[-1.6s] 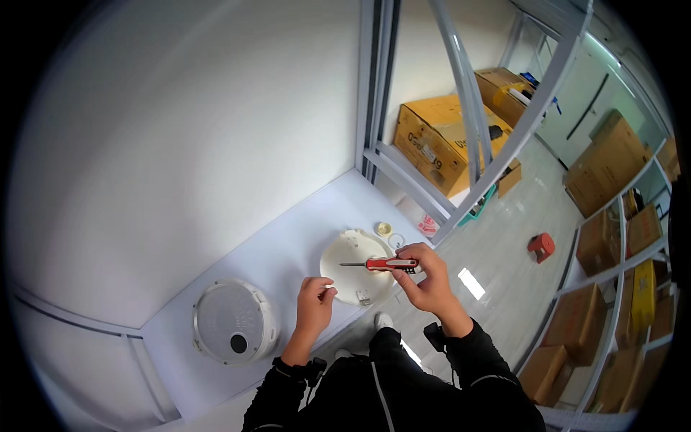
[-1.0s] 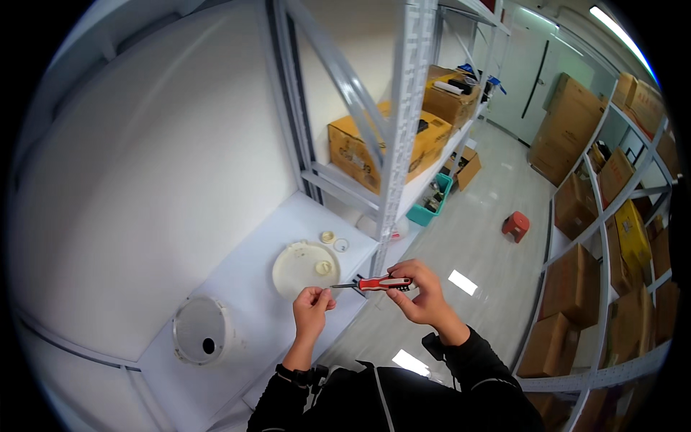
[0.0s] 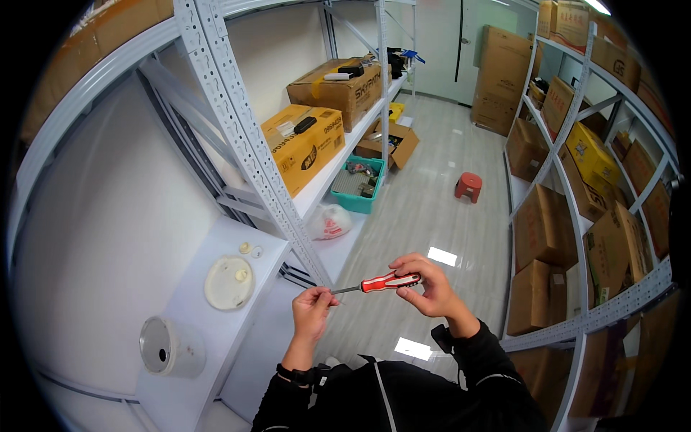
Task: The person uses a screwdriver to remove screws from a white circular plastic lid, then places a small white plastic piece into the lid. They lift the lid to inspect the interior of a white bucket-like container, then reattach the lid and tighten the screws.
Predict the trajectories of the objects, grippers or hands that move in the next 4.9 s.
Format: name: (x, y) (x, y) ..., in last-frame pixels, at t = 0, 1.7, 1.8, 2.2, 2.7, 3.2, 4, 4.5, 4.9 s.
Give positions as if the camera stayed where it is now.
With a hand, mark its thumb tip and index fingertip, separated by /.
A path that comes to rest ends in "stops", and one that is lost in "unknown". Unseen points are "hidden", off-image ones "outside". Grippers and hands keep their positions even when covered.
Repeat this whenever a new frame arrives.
screwdriver with stars-and-stripes handle: (377, 284) (216, 253) (216, 252) (213, 250) (216, 253) (215, 252) (212, 255) stops
white circular plastic lid: (229, 282) (239, 286) stops
left hand: (327, 293)/(327, 290) (250, 301)/(240, 281) (250, 301)/(242, 281) (253, 303)/(244, 281) (253, 303)/(245, 282) (251, 301)/(246, 282) stops
right hand: (397, 292)/(398, 273) (219, 256)/(217, 241) (218, 255)/(217, 240) (215, 251)/(213, 237) (216, 256)/(215, 240) (215, 258)/(212, 241) stops

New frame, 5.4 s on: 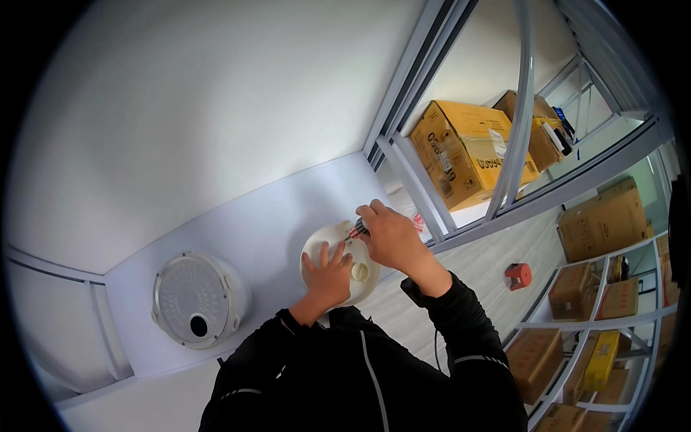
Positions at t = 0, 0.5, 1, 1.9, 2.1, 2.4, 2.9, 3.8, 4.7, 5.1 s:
screwdriver with stars-and-stripes handle: (356, 230) (354, 231) (395, 229) (476, 266) (488, 262) (491, 261) (495, 265) (489, 263) (405, 318) (366, 340)
left hand: (342, 281)/(346, 259) (340, 284)/(348, 257) (338, 286)/(337, 252) (373, 246)/(374, 238) (373, 245)/(372, 243) (373, 244)/(369, 246) (369, 239)/(370, 241) (375, 236)/(374, 231) (336, 304)/(333, 299) (316, 325)/(305, 322)
right hand: (358, 234)/(364, 215) (356, 235)/(361, 215) (401, 239)/(416, 220) (478, 284)/(495, 264) (489, 279)/(506, 259) (494, 280)/(508, 258) (499, 281)/(516, 260) (492, 277)/(511, 257) (415, 333)/(439, 316) (382, 361)/(399, 347)

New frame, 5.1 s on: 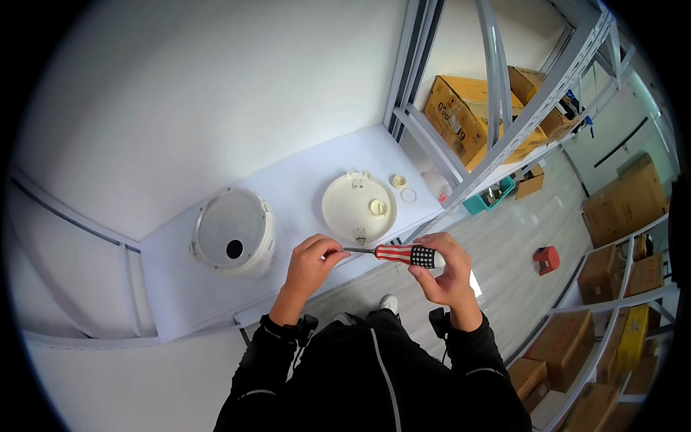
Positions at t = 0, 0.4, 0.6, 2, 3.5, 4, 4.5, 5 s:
screwdriver with stars-and-stripes handle: (393, 254) (387, 258) (390, 260) (403, 266) (400, 206) (380, 212) stops
left hand: (346, 253)/(337, 250) (343, 258)/(334, 253) (348, 259)/(341, 255) (365, 275)/(359, 270) (357, 244)/(350, 227) (350, 237)/(344, 229) stops
right hand: (409, 266)/(423, 242) (401, 272)/(414, 249) (404, 275)/(413, 253) (429, 277)/(425, 256) (398, 212)/(411, 187) (382, 217)/(386, 193) stops

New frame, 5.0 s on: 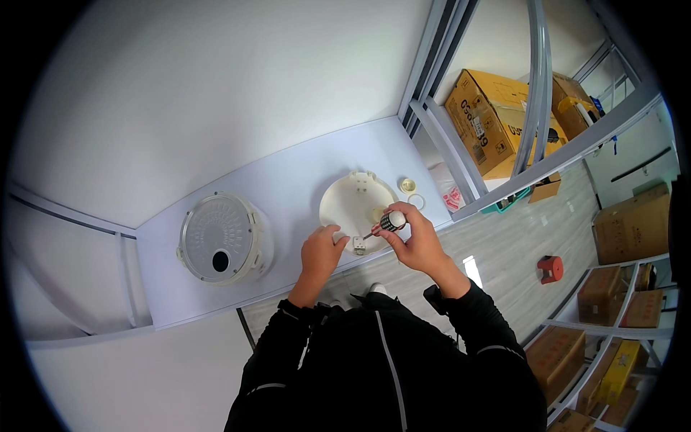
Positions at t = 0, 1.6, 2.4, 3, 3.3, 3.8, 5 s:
screwdriver with stars-and-stripes handle: (380, 228) (386, 232) (388, 234) (389, 233) (390, 236) (390, 230) (423, 209)
left hand: (346, 239)/(338, 230) (356, 241)/(345, 235) (355, 241)/(345, 236) (355, 241)/(344, 237) (356, 241)/(344, 238) (354, 240)/(338, 233) (367, 234)/(359, 225)
right hand: (380, 233)/(388, 208) (382, 235)/(397, 213) (387, 238)/(397, 211) (392, 239)/(396, 211) (389, 240)/(396, 220) (391, 234)/(399, 213) (434, 215)/(443, 196)

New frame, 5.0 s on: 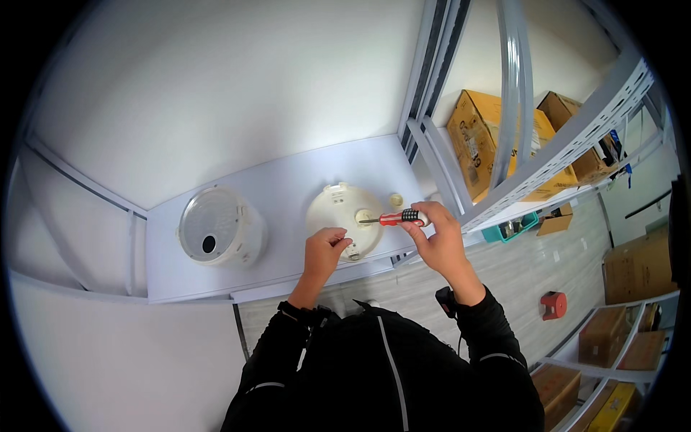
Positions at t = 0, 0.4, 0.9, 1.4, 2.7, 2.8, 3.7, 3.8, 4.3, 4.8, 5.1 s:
screwdriver with stars-and-stripes handle: (393, 218) (400, 227) (407, 232) (412, 232) (367, 237) (367, 238) (366, 241) (364, 241) (359, 238) stops
left hand: (349, 241)/(343, 233) (357, 239)/(360, 228) (366, 241)/(372, 231) (370, 243)/(376, 233) (353, 264)/(349, 238) (353, 266)/(350, 238) (359, 267)/(354, 245) (359, 267)/(353, 246) (361, 266)/(354, 245) stops
right hand: (404, 225)/(415, 207) (417, 236)/(426, 215) (426, 239)/(433, 219) (433, 237)/(438, 218) (384, 246)/(376, 230) (384, 247)/(376, 231) (378, 250)/(371, 235) (378, 250)/(369, 234) (371, 245)/(362, 229) (358, 243)/(363, 226) (352, 241)/(356, 212)

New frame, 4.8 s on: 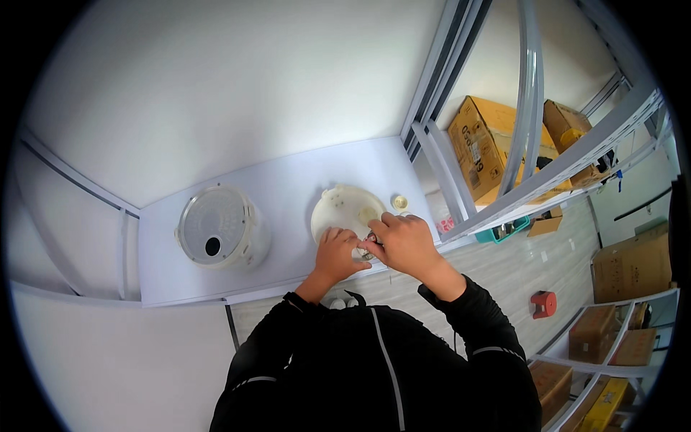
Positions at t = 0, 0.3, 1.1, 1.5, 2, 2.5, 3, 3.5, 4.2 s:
screwdriver with stars-and-stripes handle: (369, 240) (369, 238) (379, 236) (378, 235) (375, 240) (377, 236) (375, 239) (378, 237) (390, 211)
left hand: (368, 266)/(360, 248) (369, 266)/(361, 247) (372, 263)/(366, 244) (371, 263)/(364, 244) (376, 259)/(367, 245) (376, 260)/(367, 243) (376, 259)/(367, 244) (376, 261)/(367, 244) (334, 272)/(336, 251)
right hand: (369, 246)/(375, 229) (364, 244)/(369, 215) (375, 236)/(388, 216) (376, 237)/(386, 217) (368, 245)/(380, 221) (374, 238)/(384, 216) (375, 242)/(385, 223) (385, 243)/(387, 223) (393, 222)/(406, 216)

